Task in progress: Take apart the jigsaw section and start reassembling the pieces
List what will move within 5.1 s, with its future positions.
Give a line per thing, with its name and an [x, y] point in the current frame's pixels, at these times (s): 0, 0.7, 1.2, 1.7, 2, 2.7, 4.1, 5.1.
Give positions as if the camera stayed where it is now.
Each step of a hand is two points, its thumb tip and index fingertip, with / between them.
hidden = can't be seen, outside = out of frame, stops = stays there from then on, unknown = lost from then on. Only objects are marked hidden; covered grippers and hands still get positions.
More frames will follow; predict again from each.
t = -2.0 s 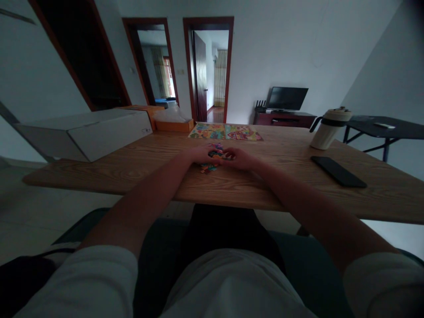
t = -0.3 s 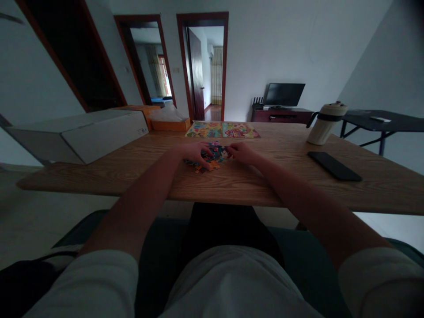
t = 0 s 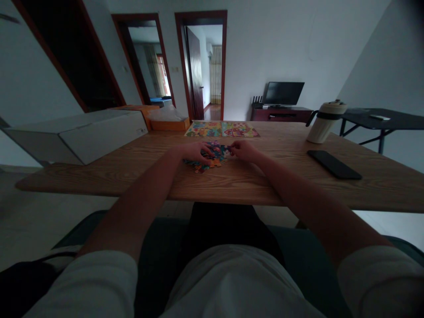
white and teal jigsaw piece: hidden [216, 156] [218, 158] [247, 167] stops
blue and pink jigsaw piece: [228, 152] [230, 150] [229, 148] [256, 142] [240, 159] [235, 167] stops
left hand: [212, 166]/[214, 159] [213, 151]/[213, 154] [216, 152]/[214, 155] [246, 154]/[248, 154] [238, 155]/[238, 154] [239, 175]/[242, 171] [202, 155]/[206, 149] [199, 151]/[202, 144]
right hand: [229, 147]/[230, 152] [233, 148]/[234, 152] [233, 148]/[235, 152] [254, 135]/[251, 136] [244, 158]/[240, 156] [251, 168]/[251, 166] [249, 166]/[259, 167] [249, 165]/[256, 167]

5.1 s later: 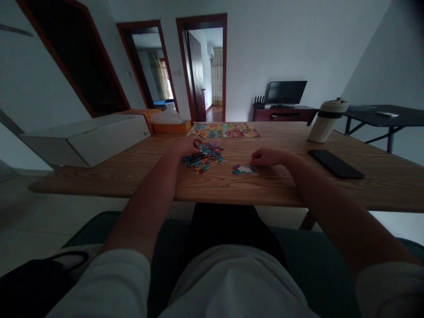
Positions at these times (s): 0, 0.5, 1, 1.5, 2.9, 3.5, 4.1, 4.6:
pile of colorful jigsaw pieces: [205, 156] [206, 156] [197, 153] [197, 153] [204, 156] [205, 157] [202, 157] [188, 154]
teal patterned jigsaw piece: hidden hidden [232, 150] [247, 161] [262, 155] stops
left hand: [200, 152]/[202, 145] [203, 155]/[206, 146] [227, 153]/[231, 149] [239, 167]/[241, 163] [194, 157]/[197, 150] [205, 153]/[207, 146] [193, 157]/[198, 154] [190, 149]/[191, 149]
right hand: [249, 165]/[256, 167] [250, 166]/[255, 167] [242, 153]/[239, 153] [247, 160]/[248, 161] [263, 153]/[264, 152] stops

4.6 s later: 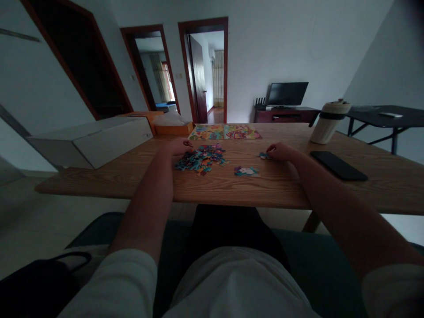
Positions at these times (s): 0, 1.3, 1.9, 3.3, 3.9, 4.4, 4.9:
teal patterned jigsaw piece: [264, 155] [264, 155] [259, 154] [248, 158] [246, 158] [240, 159] [242, 160]
teal and dark blue jigsaw piece: hidden [190, 147] [245, 150] [237, 159] [235, 156] stops
left hand: [192, 151]/[193, 150] [195, 153]/[193, 150] [241, 149]/[241, 147] [237, 156]/[235, 158] [240, 161]/[237, 160] [225, 161]/[228, 154] [238, 163]/[239, 162]
right hand: [265, 156]/[266, 155] [266, 156]/[266, 155] [258, 153]/[259, 152] [253, 163]/[248, 158] [247, 161]/[245, 158] [246, 161]/[241, 160] [248, 169]/[246, 164]

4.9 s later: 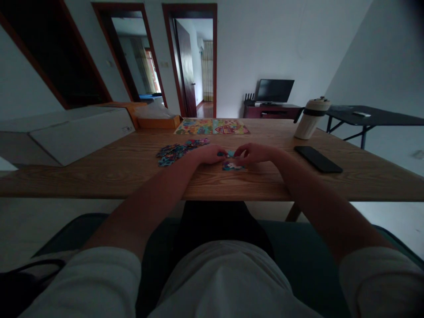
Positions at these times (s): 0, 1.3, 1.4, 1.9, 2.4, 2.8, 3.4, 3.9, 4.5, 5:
pile of colorful jigsaw pieces: [178, 151] [178, 151] [178, 151] [178, 151] [178, 151] [178, 151] [178, 151] [178, 151] [190, 155] [188, 155]
white and teal jigsaw piece: [236, 166] [240, 163] [240, 163] [240, 163] [240, 163] [239, 162] [241, 163] [241, 165] [245, 166] [245, 166]
blue and pink jigsaw piece: [227, 167] [230, 165] [230, 165] [231, 165] [231, 165] [231, 165] [234, 165] [233, 167] [238, 168] [238, 168]
left hand: [226, 159]/[228, 158] [225, 159]/[227, 159] [225, 159]/[228, 159] [227, 161]/[227, 159] [227, 161]/[227, 159] [229, 161]/[232, 158] [231, 164]/[233, 158] [185, 135]/[186, 133] [191, 159]/[192, 152] [192, 144]/[192, 146]
right hand: [236, 165]/[234, 159] [241, 168]/[239, 162] [241, 168]/[239, 162] [242, 168]/[239, 161] [241, 168]/[236, 159] [241, 167]/[234, 162] [246, 160]/[242, 159] [236, 160]/[234, 159] [238, 164]/[236, 162] [239, 164]/[237, 162]

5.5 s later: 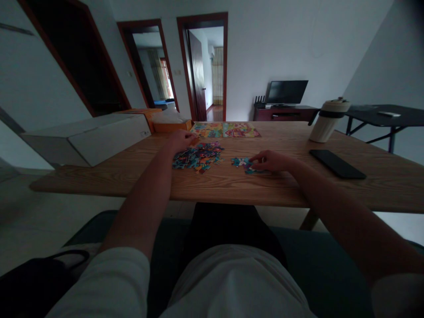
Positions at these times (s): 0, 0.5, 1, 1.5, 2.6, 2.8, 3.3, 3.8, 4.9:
left hand: [196, 137]/[196, 138] [188, 147]/[186, 141] unknown

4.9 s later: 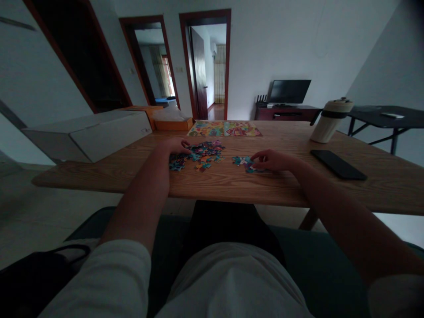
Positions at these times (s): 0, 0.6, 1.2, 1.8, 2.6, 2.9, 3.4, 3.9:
turquoise jigsaw piece: hidden hidden hidden [191, 147] [261, 152] [260, 160] [259, 160] [257, 160]
left hand: [193, 155]/[191, 148] [184, 151]/[184, 146] [189, 153]/[185, 151] [191, 147]/[187, 146] [251, 155]/[250, 151] [253, 170]/[254, 160] stops
right hand: [251, 167]/[250, 163] [250, 167]/[250, 162] [250, 168]/[250, 163] [250, 167]/[250, 162] [259, 147]/[259, 151] [261, 156]/[260, 160] stops

